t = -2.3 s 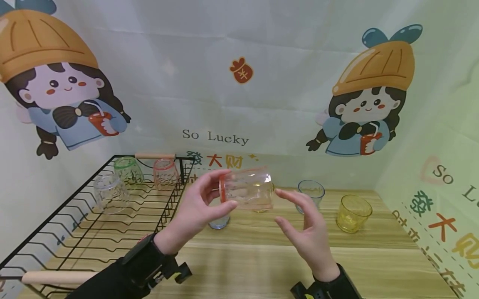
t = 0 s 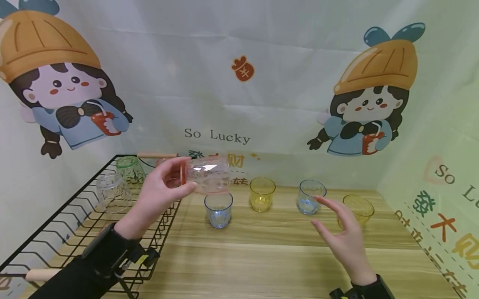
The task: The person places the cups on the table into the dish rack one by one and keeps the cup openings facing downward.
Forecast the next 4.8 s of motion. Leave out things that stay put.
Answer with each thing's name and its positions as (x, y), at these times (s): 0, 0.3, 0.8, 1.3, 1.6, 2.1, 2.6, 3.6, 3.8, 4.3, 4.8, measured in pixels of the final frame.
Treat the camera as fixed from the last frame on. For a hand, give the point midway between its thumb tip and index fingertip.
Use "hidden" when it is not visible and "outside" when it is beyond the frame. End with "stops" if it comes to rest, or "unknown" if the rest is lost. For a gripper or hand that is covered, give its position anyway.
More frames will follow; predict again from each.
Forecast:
pink glass cup: (207, 175) (202, 173) (193, 174) (184, 174) (178, 173) (171, 172) (163, 174) (154, 181) (154, 183) (154, 189) (156, 191)
left hand: (191, 170) (188, 167) (180, 166) (171, 165) (168, 164) (162, 163) (157, 164) (149, 172) (148, 173) (151, 177) (156, 180)
right hand: (305, 206) (311, 205) (316, 206) (317, 207) (316, 210) (315, 214) (315, 219) (321, 225) (322, 225) (325, 223) (330, 218)

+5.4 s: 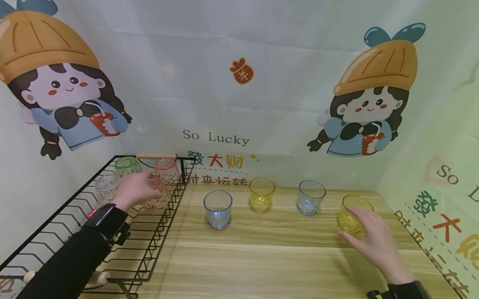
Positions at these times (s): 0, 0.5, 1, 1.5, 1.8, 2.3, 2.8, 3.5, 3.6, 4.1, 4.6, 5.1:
left hand: (157, 180) (158, 180) (160, 180) (161, 175) (162, 173) (167, 172) (173, 175) (180, 178) (181, 179) (185, 183) (188, 186) (191, 189)
right hand: (328, 214) (328, 210) (327, 208) (330, 207) (330, 206) (331, 206) (332, 206) (333, 206) (333, 207) (332, 208) (332, 209) (333, 212)

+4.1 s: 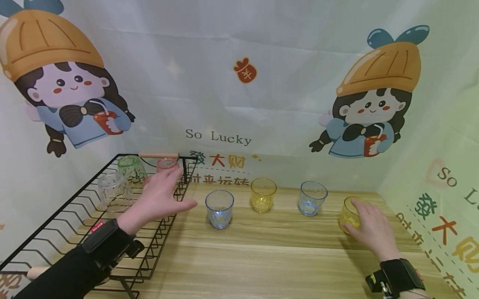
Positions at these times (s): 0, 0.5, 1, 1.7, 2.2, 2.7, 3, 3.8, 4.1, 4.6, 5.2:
yellow glass cup: (357, 215) (357, 215) (357, 215) (357, 215) (356, 215) (352, 213) (349, 211) (337, 200) (331, 195) (324, 190) (315, 189)
left hand: (187, 182) (190, 184) (194, 188) (201, 191) (205, 190) (208, 190) (209, 190) (213, 188) (215, 187) (216, 187) (219, 187)
right hand: (334, 208) (334, 210) (334, 213) (337, 214) (338, 214) (334, 211) (331, 210) (323, 205) (319, 203) (311, 199) (304, 200)

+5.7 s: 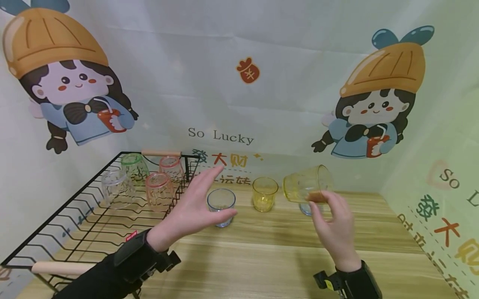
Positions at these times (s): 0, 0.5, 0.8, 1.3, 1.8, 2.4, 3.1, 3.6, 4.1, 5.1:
yellow glass cup: (308, 184) (301, 182) (295, 182) (284, 185) (275, 188) (269, 192) (266, 193) (264, 193) (260, 190) (243, 187)
left hand: (225, 184) (229, 184) (231, 183) (235, 183) (238, 184) (243, 185) (247, 188) (245, 188) (242, 187) (227, 184)
right hand: (299, 196) (294, 195) (292, 198) (283, 199) (275, 203) (269, 207) (265, 209) (263, 207) (264, 204) (273, 205)

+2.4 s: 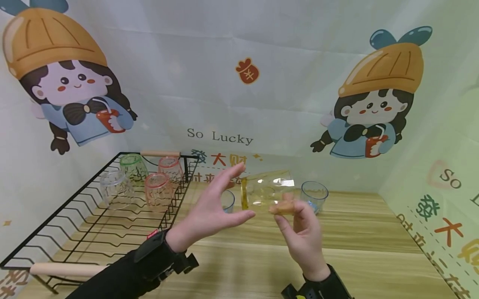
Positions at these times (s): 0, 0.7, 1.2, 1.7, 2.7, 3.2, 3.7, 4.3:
yellow glass cup: (268, 192) (265, 193) (263, 193) (259, 191) (243, 187) (233, 187) (223, 187) (213, 187)
left hand: (242, 186) (246, 188) (244, 189) (241, 187) (226, 184) (218, 183) (209, 182) (201, 181)
right hand: (269, 207) (265, 209) (262, 207) (263, 205) (272, 205) (275, 207) (280, 208) (285, 206)

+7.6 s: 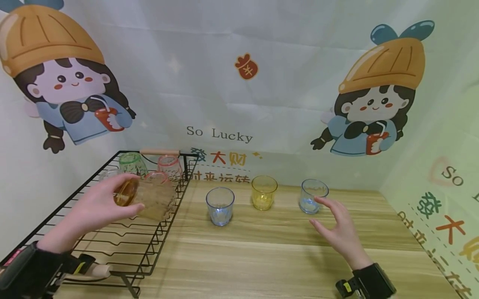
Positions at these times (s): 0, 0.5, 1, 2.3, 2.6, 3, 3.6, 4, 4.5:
yellow glass cup: (147, 199) (138, 207) (129, 212) (105, 216) (97, 215) (93, 214) (92, 214) (93, 213) (96, 213)
left hand: (145, 188) (140, 196) (132, 201) (107, 201) (102, 200) (99, 200) (98, 202) (102, 201) (104, 202)
right hand: (302, 206) (302, 206) (303, 203) (306, 196) (306, 196) (306, 195) (307, 190) (305, 190) (303, 190)

